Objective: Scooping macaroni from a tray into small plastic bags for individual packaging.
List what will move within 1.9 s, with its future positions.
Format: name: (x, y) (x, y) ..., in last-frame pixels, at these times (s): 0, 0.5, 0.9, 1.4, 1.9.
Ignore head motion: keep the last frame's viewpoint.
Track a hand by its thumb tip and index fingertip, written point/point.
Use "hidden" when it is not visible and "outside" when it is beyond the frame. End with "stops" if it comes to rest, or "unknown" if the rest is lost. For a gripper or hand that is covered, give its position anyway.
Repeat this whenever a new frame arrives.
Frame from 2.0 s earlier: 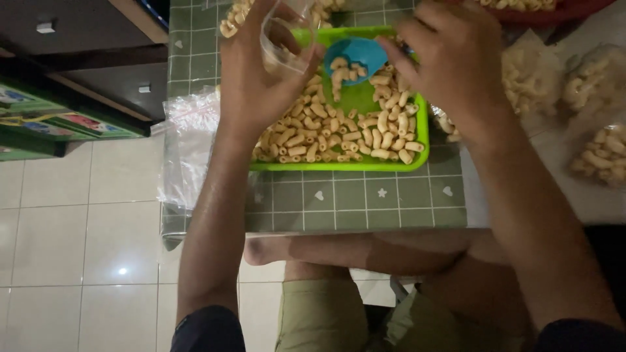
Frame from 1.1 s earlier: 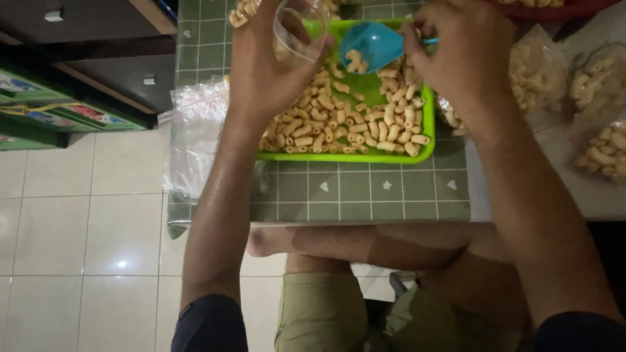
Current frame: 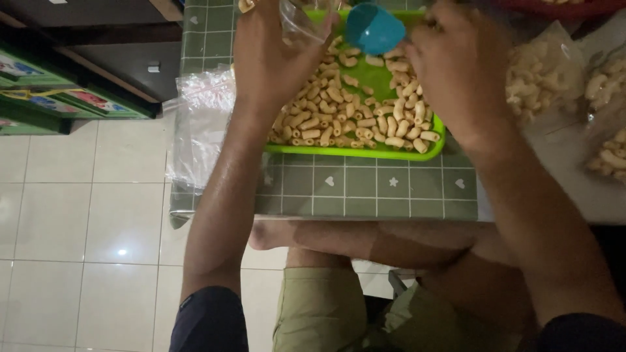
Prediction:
blue plastic scoop: (379, 29) (364, 47) outside (388, 8) (352, 58)
small clear plastic bag: (305, 22) (308, 24) (325, 30) (317, 23) (311, 20)
left hand: (335, 17)/outside (334, 19)/outside (347, 37)/(320, 4) (340, 24)/outside (335, 17)/outside
right hand: (404, 48)/(417, 43) (388, 51)/(396, 38) (416, 8)/outside (421, 22)/outside (380, 67)/(388, 52)

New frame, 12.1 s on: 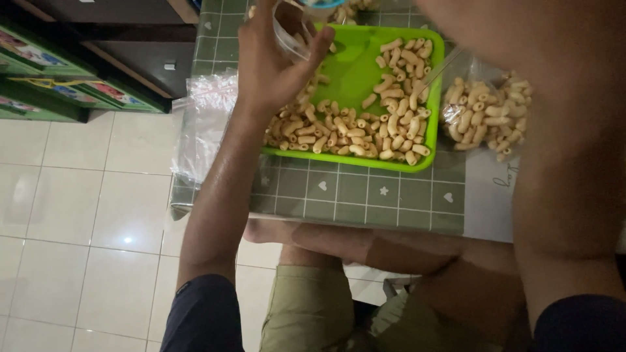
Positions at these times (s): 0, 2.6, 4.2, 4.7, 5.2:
blue plastic scoop: hidden (384, 21) (337, 81) hidden hidden
small clear plastic bag: (298, 29) (284, 31) (288, 35) (296, 32) (294, 30)
left hand: (333, 28)/outside (315, 19)/(290, 4) (318, 24)/(290, 7) (325, 30)/outside (324, 29)/(297, 5)

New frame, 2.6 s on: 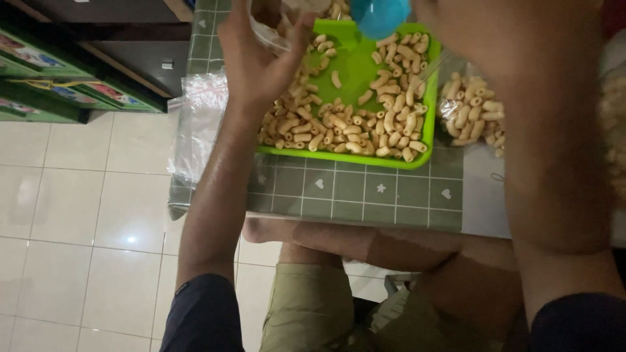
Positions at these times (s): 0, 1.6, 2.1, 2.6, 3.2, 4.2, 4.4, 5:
blue plastic scoop: (381, 15) (334, 76) hidden hidden (338, 75) (375, 32) (384, 22) (334, 85)
small clear plastic bag: (279, 24) (283, 29) (292, 26) (290, 24) (281, 23) (291, 18) (285, 17) (270, 17)
left hand: (310, 12)/outside (313, 17)/(285, 0) (321, 23)/outside (320, 23)/outside (308, 16)/outside (315, 20)/outside (310, 19)/outside (291, 11)/outside
right hand: (411, 38)/(417, 29) (357, 72)/(355, 67) unknown

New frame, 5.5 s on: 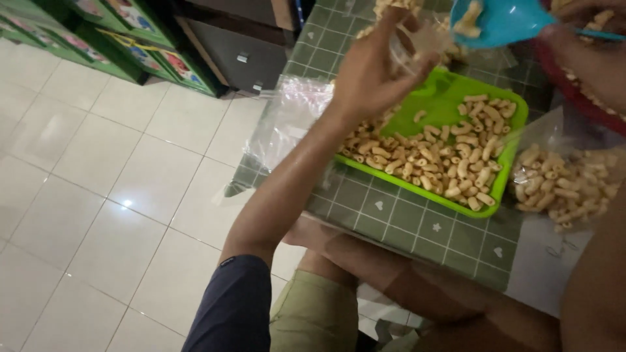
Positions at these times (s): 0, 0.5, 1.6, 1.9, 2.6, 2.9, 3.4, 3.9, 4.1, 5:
blue plastic scoop: (509, 20) (503, 9) (442, 77) (430, 99) (429, 119) (398, 116) (383, 114) (421, 72) (406, 54) (404, 71)
small clear plastic bag: (417, 45) (414, 46) (386, 42) (368, 33) (365, 33) (347, 32) (344, 34) (347, 33) (347, 33) (351, 27)
left hand: (435, 61)/(417, 22) (437, 63)/(418, 27) (412, 29)/(394, 13) (389, 22)/(367, 17) (385, 14)/outside (363, 14)/(345, 1) (360, 17)/outside (365, 14)/outside (365, 11)/outside (371, 0)/outside
right hand: (547, 26)/(556, 25) (535, 26)/(546, 12) (473, 82)/(477, 79) (473, 102)/(457, 86) (483, 117)/(456, 107) (449, 117)/(426, 102) (435, 117)/(409, 100) (471, 80)/(452, 61) (448, 76)/(431, 51) (436, 92)/(421, 66)

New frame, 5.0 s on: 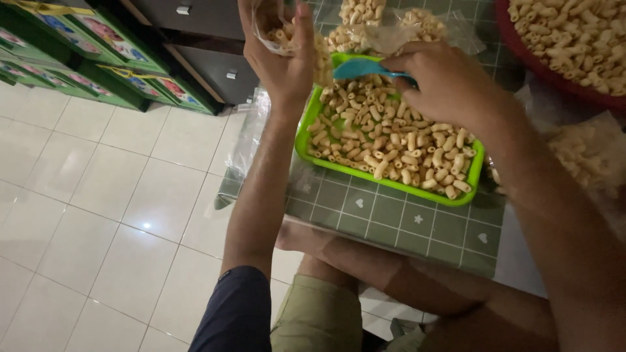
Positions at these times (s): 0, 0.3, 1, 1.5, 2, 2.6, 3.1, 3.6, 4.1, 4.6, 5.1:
blue plastic scoop: (362, 68) (388, 90) (418, 72) (418, 88) (427, 79) (428, 68) (388, 17) (407, 7) (343, 33) (349, 79) (390, 101)
small clear plastic bag: (290, 35) (300, 38) (360, 45) (364, 51) (367, 52) (368, 52) (364, 58) (323, 43) (283, 35) (292, 39) (329, 46)
left hand: (302, 9)/outside (314, 15)/outside (379, 53)/(370, 18) (387, 61)/(374, 25) (390, 64)/(379, 32) (390, 66)/(378, 31) (391, 69)/(372, 44) (346, 23)/(330, 17) (275, 2)/(262, 0) (291, 6)/outside (349, 29)/(330, 3)
right hand: (394, 85)/(379, 61) (425, 94)/(411, 83) (440, 81)/(458, 76) (450, 83)/(452, 85) (455, 73)/(467, 71) (467, 60)/(468, 63) (440, 22)/(460, 41) (466, 7)/(472, 14) (392, 67)/(370, 32) (399, 87)/(379, 72) (423, 96)/(421, 89)

